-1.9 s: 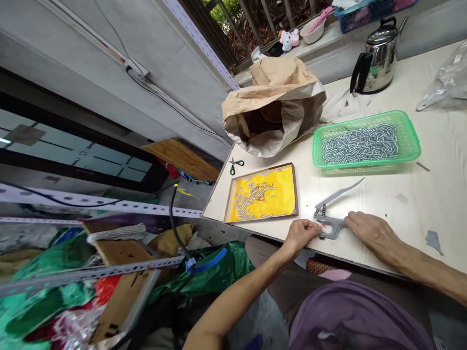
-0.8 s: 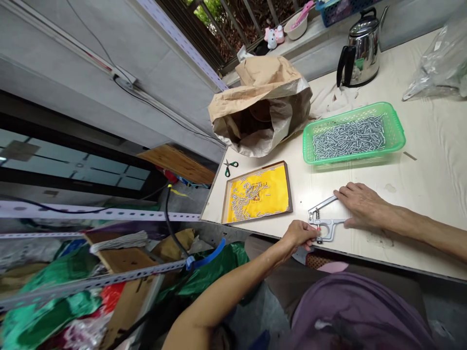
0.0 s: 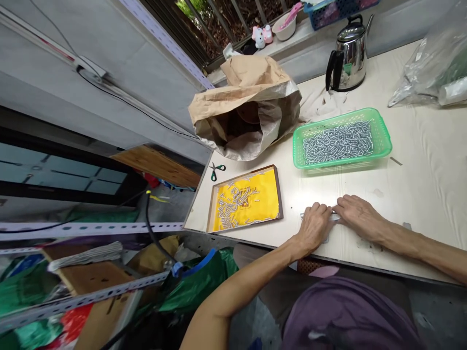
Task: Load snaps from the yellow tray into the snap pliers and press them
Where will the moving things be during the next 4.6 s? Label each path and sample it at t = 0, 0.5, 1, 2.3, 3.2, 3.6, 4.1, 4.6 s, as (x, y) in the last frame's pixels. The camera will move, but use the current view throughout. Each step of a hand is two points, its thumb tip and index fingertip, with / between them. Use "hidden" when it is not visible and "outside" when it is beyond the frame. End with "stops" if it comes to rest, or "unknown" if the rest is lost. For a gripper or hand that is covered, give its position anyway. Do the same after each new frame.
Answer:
silver snap pliers: (333, 215) (320, 214) (319, 218) (317, 218) (320, 221) (323, 220) (332, 214) (322, 210)
left hand: (334, 221)/(331, 215) (343, 233)/(345, 219) (353, 261)/(357, 256) (309, 229)/(307, 233) (315, 236)/(309, 240) (319, 231)/(313, 225) (337, 217)/(332, 211) (346, 231)/(347, 216)
right hand: (337, 214)/(337, 215) (334, 206)/(332, 196) (308, 220)/(311, 228) (342, 222)/(342, 232) (338, 225)/(327, 197) (338, 223)/(334, 206) (335, 212)/(338, 213) (340, 205)/(337, 194)

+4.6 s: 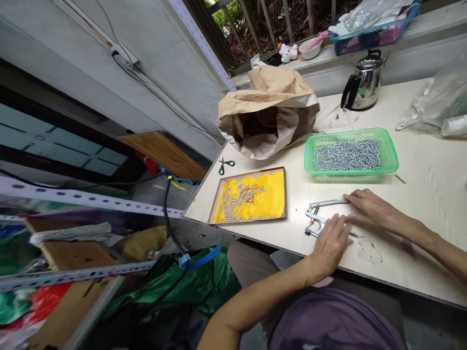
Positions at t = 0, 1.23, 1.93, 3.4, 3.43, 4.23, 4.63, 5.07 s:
silver snap pliers: (327, 215) (320, 217) (322, 219) (333, 218) (333, 218) (322, 213) (316, 217) (315, 216)
left hand: (348, 237)/(350, 224) (261, 191)/(264, 195) (312, 231)/(309, 233) (333, 222)/(336, 212) (333, 222)/(336, 214) (349, 236)/(355, 225) (309, 239)/(314, 233) (260, 189)/(261, 192)
right hand: (345, 212)/(342, 202) (336, 215)/(336, 214) (348, 226)/(346, 235) (340, 220)/(338, 213) (339, 219)/(338, 214) (335, 192)/(335, 198) (298, 218)/(301, 224) (340, 175)/(337, 168)

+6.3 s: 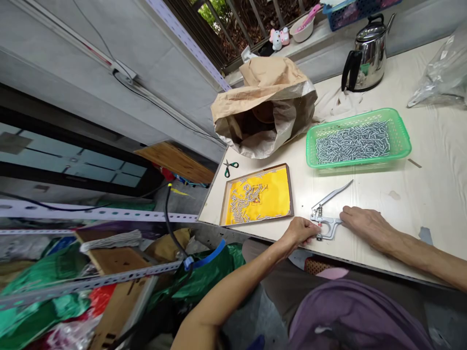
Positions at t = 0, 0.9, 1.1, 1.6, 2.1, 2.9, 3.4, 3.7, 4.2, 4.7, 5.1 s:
silver snap pliers: (328, 216) (337, 213) (341, 212) (338, 206) (326, 218) (320, 217) (329, 214) stops
left hand: (321, 229)/(317, 234) (340, 226)/(336, 207) (343, 223)/(343, 202) (341, 215)/(344, 204) (373, 253)/(367, 235) (261, 186)/(265, 190) (318, 219)/(319, 222) (317, 221)/(318, 223) (318, 227)/(317, 232) (320, 230)/(316, 234) (322, 231)/(317, 236)
right hand: (345, 221)/(345, 225) (348, 219)/(342, 205) (350, 220)/(341, 204) (349, 214)/(343, 198) (322, 204)/(321, 208) (343, 189)/(344, 196) (350, 220)/(348, 226) (355, 222)/(348, 227) (354, 223)/(347, 227) (354, 224)/(347, 227) (346, 226)/(342, 214)

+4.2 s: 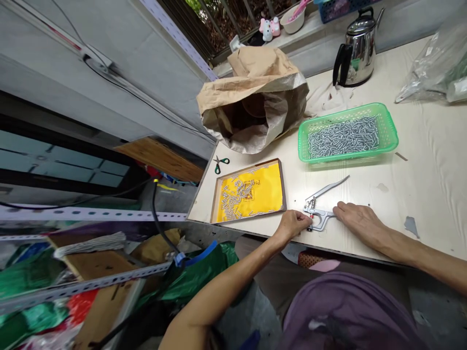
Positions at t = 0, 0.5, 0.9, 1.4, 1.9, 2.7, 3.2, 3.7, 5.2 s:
silver snap pliers: (322, 208) (321, 209) (321, 210) (321, 211) (332, 207) (321, 204) (309, 211) (315, 207) (323, 215)
left hand: (311, 220)/(309, 226) (313, 223)/(309, 227) (315, 224)/(309, 229) (312, 224)/(307, 230) (335, 216)/(334, 198) (351, 224)/(352, 211) (266, 199)/(272, 200) (252, 181)/(253, 183) (317, 227)/(311, 230)
right hand: (345, 215)/(338, 220) (345, 216)/(338, 220) (338, 219)/(333, 207) (337, 213)/(333, 198) (341, 209)/(337, 200) (336, 180)/(334, 184) (296, 200)/(295, 205) (330, 202)/(325, 198) (337, 218)/(334, 215)

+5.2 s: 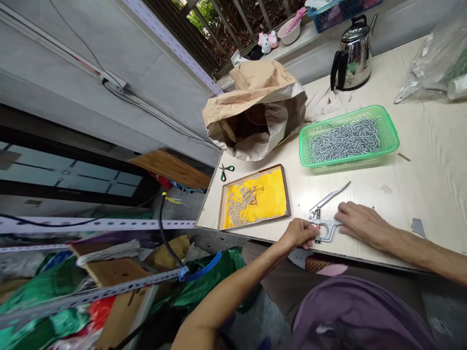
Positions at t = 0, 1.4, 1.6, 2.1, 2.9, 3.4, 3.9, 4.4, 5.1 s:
silver snap pliers: (327, 219) (340, 210) (332, 209) (330, 216) (323, 214) (328, 214) (329, 214) (328, 215) (342, 213)
left hand: (321, 231)/(316, 234) (342, 215)/(339, 208) (350, 228)/(351, 215) (362, 266)/(365, 256) (252, 199)/(256, 199) (319, 224)/(315, 229) (318, 227)/(315, 232) (319, 226)/(313, 235) (343, 218)/(339, 213)
right hand: (341, 221)/(338, 219) (347, 208)/(347, 208) (348, 205)/(345, 195) (316, 220)/(321, 227) (332, 213)/(335, 216) (345, 219)/(346, 227) (341, 221)/(336, 209) (342, 217)/(337, 203) (351, 212)/(352, 216)

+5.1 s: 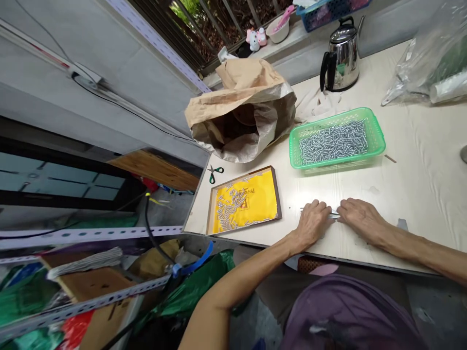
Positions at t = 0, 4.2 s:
right hand: (340, 214)/(341, 218) outside

